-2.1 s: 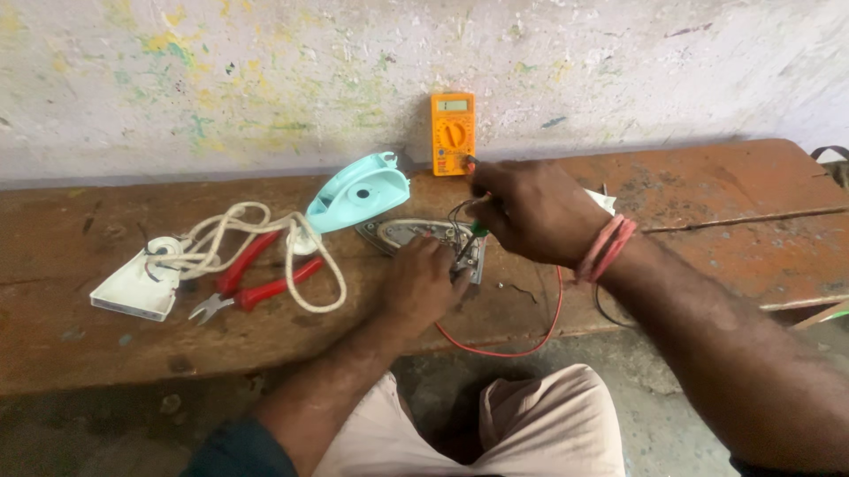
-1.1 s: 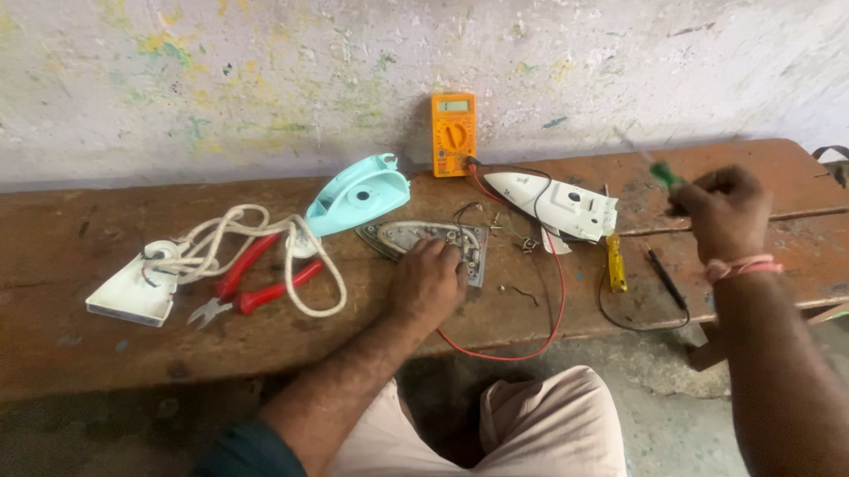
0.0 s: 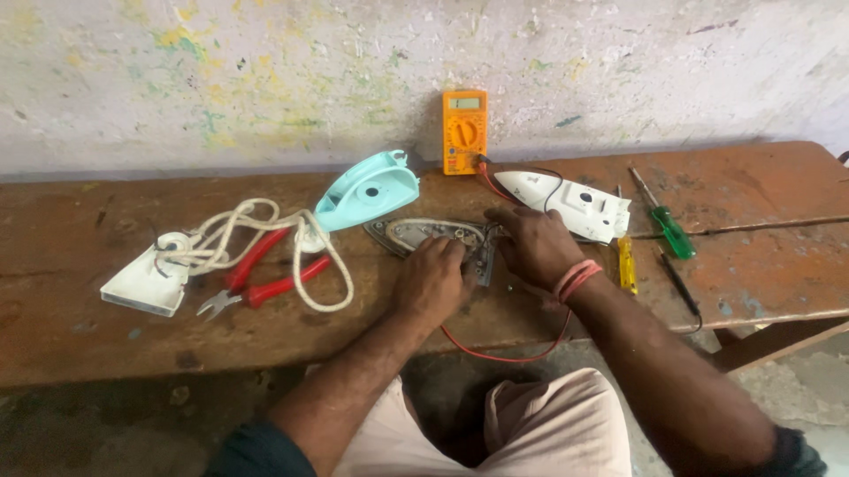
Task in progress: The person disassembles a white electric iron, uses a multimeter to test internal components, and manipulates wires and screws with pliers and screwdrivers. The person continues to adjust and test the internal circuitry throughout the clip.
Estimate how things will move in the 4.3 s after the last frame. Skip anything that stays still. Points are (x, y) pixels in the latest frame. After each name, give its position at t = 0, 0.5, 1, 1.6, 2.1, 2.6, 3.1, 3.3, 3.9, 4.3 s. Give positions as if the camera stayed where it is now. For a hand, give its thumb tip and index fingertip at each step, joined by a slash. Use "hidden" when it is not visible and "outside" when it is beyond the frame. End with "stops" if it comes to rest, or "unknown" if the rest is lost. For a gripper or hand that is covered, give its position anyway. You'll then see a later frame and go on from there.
yellow-handled screwdriver: (625, 248) (625, 248) (625, 248) (625, 248) (625, 248) (625, 248) (625, 248) (621, 246) (657, 260) (524, 278)
left hand: (470, 269)/(460, 256) (477, 272)/(467, 266) (490, 291)/(485, 278) (497, 305)/(491, 291) (438, 234)/(436, 209) (445, 282)/(443, 207) (447, 284)/(423, 214) (447, 282)/(416, 220) (456, 277)/(440, 200) (460, 271)/(446, 197)
right hand: (496, 238)/(487, 214) (515, 254)/(515, 243) (601, 242)/(603, 237) (558, 253)/(556, 235) (559, 277)/(565, 253) (668, 260)/(682, 247) (659, 258)/(671, 254) (614, 272)/(628, 251) (676, 303)/(679, 264) (548, 311)/(541, 287)

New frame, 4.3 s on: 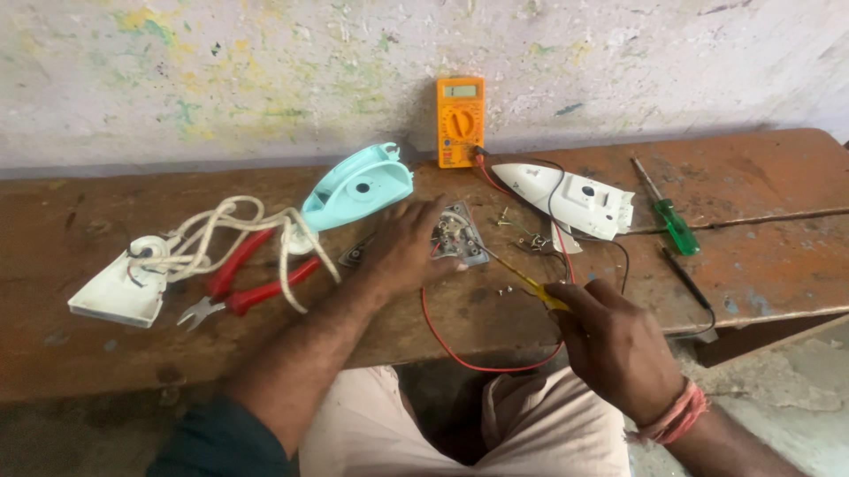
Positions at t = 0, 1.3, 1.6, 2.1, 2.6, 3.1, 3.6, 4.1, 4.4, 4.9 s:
yellow-handled screwdriver: (533, 286) (515, 303) (515, 294) (509, 290) (510, 290) (506, 288) (533, 287) (530, 297) (621, 264) (664, 229)
left hand: (461, 269)/(446, 191) (462, 269)/(442, 202) (461, 271)/(438, 201) (462, 272)/(447, 186) (464, 276)/(443, 188) (462, 272)/(443, 200) (459, 273)/(443, 202) (455, 273)/(448, 201) (446, 257)/(456, 201) (460, 249)/(453, 193)
right hand: (557, 318)/(549, 292) (532, 367)/(517, 313) (534, 351)/(519, 306) (532, 360)/(521, 306) (525, 338)/(518, 294) (518, 356)/(509, 303) (555, 310)/(540, 280) (556, 317)/(535, 288) (639, 292)/(627, 258) (660, 275)/(667, 244)

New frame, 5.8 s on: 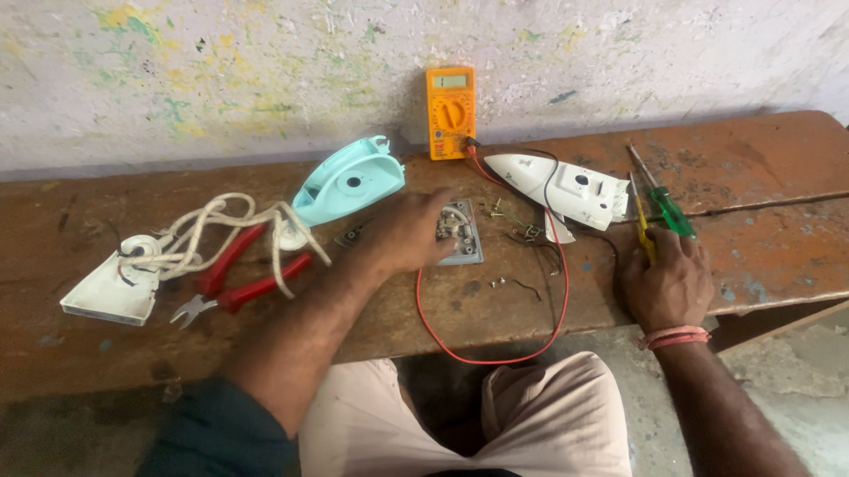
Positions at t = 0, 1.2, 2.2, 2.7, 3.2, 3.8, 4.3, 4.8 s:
red multimeter test lead: (524, 358) (535, 370) (518, 360) (494, 372) (483, 373) (507, 387) (512, 360) (503, 373)
black multimeter probe: (680, 264) (680, 264) (680, 264) (680, 261) (705, 271) (575, 267) (593, 255) (573, 277)
left hand: (453, 244)/(450, 191) (448, 238)/(455, 213) (424, 268)/(409, 263) (418, 266)/(422, 247) (422, 268)/(433, 254) (435, 280)/(442, 262) (432, 258)/(434, 252) (419, 258)/(443, 242)
right hand: (641, 251)/(653, 236) (642, 251)/(654, 236) (712, 351)/(699, 346) (691, 275)/(702, 267) (727, 314)/(710, 288) (575, 275)/(577, 257) (586, 259)/(587, 239) (560, 282)/(564, 273)

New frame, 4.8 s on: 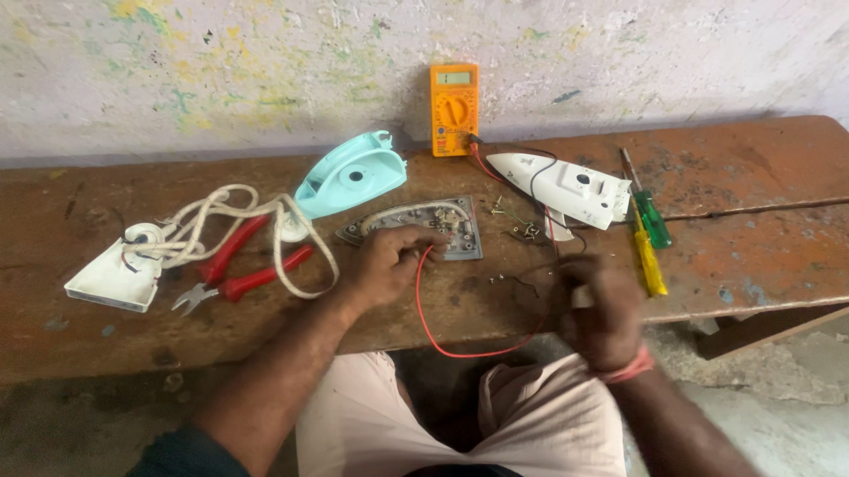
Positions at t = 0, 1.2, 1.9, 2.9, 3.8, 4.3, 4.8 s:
red multimeter test lead: (501, 352) (483, 363) (485, 366) (484, 359) (490, 359) (491, 361) (492, 353)
black multimeter probe: (573, 272) (467, 277) (462, 280) (508, 243) (515, 241) (517, 239) (507, 237)
left hand: (422, 253)/(446, 238) (447, 253)/(446, 255) (449, 261)/(448, 261) (443, 249)/(439, 242) (449, 258)/(458, 244) (447, 260)/(449, 251) (438, 233)/(436, 222)
right hand: (560, 279)/(565, 270) (489, 332)/(478, 300) (482, 325)/(461, 286) (497, 273)/(491, 251) (500, 269)/(497, 251) (503, 269)/(500, 250) (495, 276)/(490, 251)

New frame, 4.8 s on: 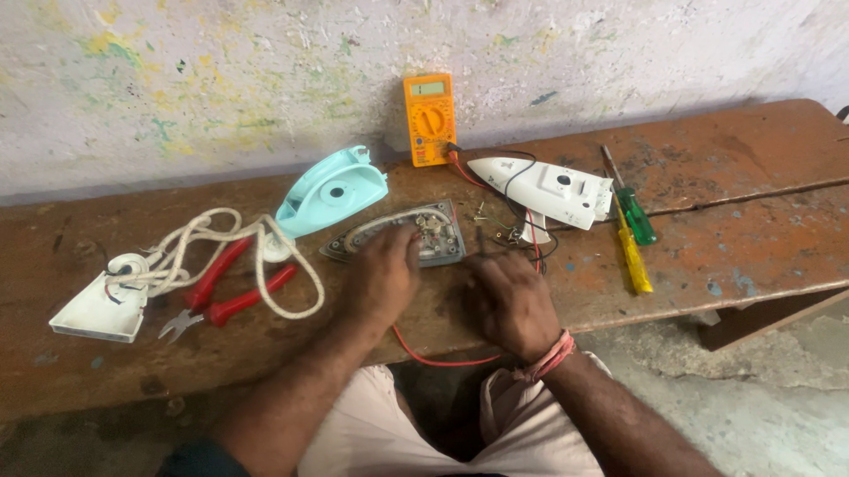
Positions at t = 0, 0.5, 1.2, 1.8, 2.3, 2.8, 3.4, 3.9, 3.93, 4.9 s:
black multimeter probe: (482, 245) (460, 247) (459, 247) (480, 236) (481, 233) (478, 263) stops
left hand: (417, 244)/(414, 233) (430, 280)/(430, 268) (433, 273)/(433, 261) (427, 268)/(434, 249) (420, 274)/(433, 251) (426, 282)/(431, 267) (427, 283)/(434, 268) stops
right hand: (472, 284)/(465, 260) (453, 295)/(446, 262) (452, 294)/(452, 268) (474, 277)/(467, 247) (478, 267)/(472, 241) (472, 272)/(472, 258) stops

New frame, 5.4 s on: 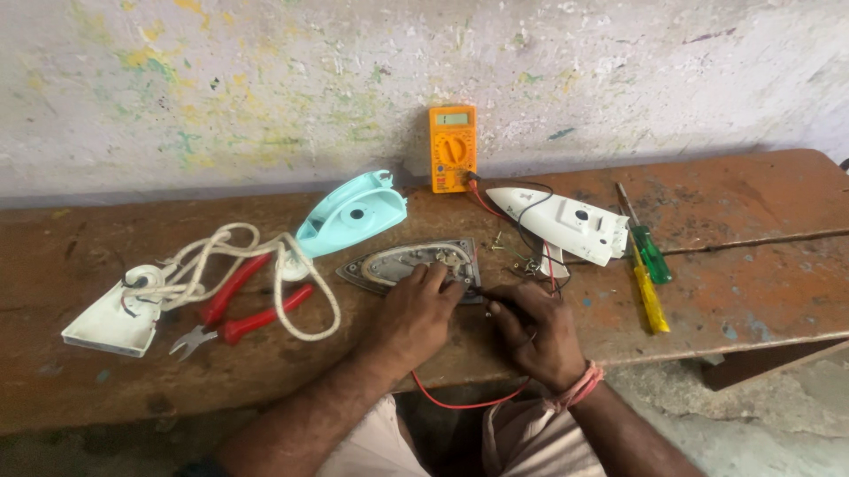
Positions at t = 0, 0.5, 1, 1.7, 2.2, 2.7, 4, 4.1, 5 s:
red multimeter test lead: (491, 404) (490, 404) (491, 404) (491, 405) (493, 405) (493, 404) (557, 415) (572, 412) (641, 281)
black multimeter probe: (495, 297) (492, 305) (485, 307) (507, 295) (497, 301) (494, 299) (572, 291) (572, 289) (657, 218)
left hand: (447, 307)/(457, 288) (446, 308)/(452, 283) (445, 308)/(453, 280) (447, 309)/(452, 283) (446, 310)/(452, 282) (449, 312)/(449, 288) (550, 242)/(559, 215) (548, 254)/(539, 224) (447, 310)/(435, 228)
right hand: (493, 306)/(490, 292) (491, 316)/(483, 296) (487, 317)/(477, 296) (505, 311)/(500, 292) (496, 311)/(490, 293) (495, 308)/(490, 293) (537, 313)/(526, 288) (555, 299)/(549, 285) (654, 250)/(664, 239)

